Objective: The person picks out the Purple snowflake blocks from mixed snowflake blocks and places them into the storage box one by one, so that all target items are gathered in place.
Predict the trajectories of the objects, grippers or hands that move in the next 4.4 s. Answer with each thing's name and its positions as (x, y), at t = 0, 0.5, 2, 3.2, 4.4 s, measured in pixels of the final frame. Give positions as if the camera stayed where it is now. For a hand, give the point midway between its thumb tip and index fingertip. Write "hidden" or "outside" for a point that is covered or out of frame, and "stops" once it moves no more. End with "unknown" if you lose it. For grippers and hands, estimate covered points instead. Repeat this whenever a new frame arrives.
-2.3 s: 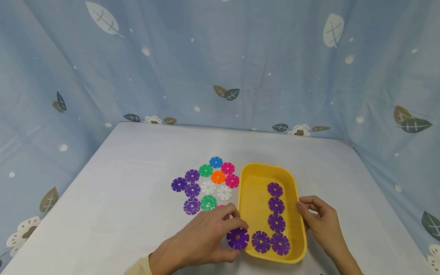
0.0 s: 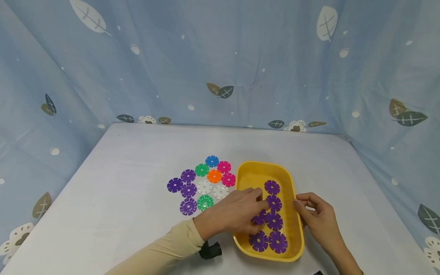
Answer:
left hand: (264, 223) (262, 224) (263, 224) (260, 230) (252, 258)

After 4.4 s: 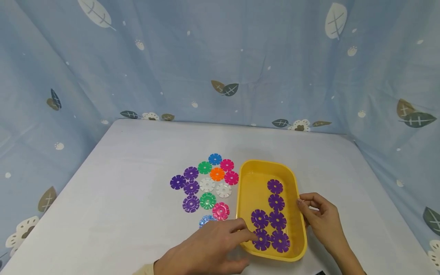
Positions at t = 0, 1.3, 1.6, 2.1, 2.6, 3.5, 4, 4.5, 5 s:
left hand: (255, 257) (232, 273) (223, 267) (210, 257) (197, 239) (190, 214) (190, 209) (190, 205) (191, 210)

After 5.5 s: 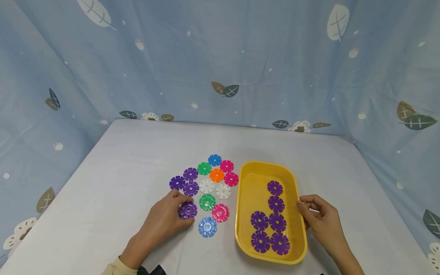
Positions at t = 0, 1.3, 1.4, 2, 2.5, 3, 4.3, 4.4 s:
purple snowflake block: (188, 211) (188, 232) (190, 234) (203, 247) (217, 255) (226, 252) (244, 228) (245, 226)
left hand: (191, 213) (193, 237) (195, 239) (210, 256) (224, 263) (233, 260) (248, 235) (250, 233)

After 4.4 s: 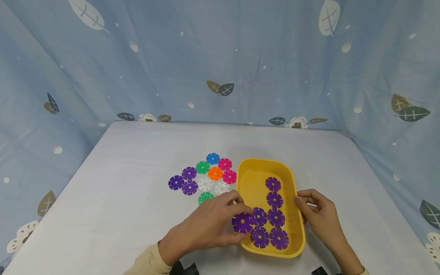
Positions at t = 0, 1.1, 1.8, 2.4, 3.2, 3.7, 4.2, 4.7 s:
purple snowflake block: (243, 222) (252, 206) (258, 199) stops
left hand: (248, 228) (257, 213) (262, 206) (262, 205) (261, 204) (259, 204) (264, 205) (271, 215)

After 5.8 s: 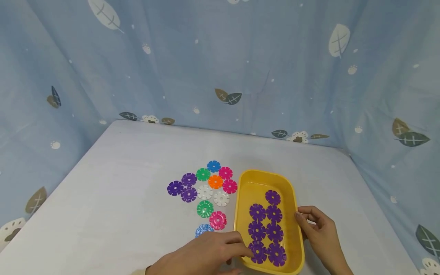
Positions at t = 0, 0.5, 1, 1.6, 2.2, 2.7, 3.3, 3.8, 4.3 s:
left hand: (248, 273) outside outside (197, 259) (174, 224) (169, 204) (173, 192) (175, 189) (175, 186)

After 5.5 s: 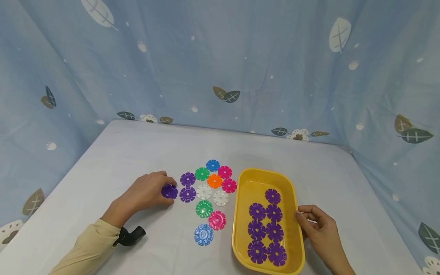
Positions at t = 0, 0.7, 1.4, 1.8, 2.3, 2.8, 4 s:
dark purple snowflake block: (169, 192) (169, 197) (172, 213) (173, 220) (178, 226) (191, 243) (233, 267)
left hand: (172, 197) (172, 202) (176, 219) (177, 226) (183, 233) (199, 251) outside

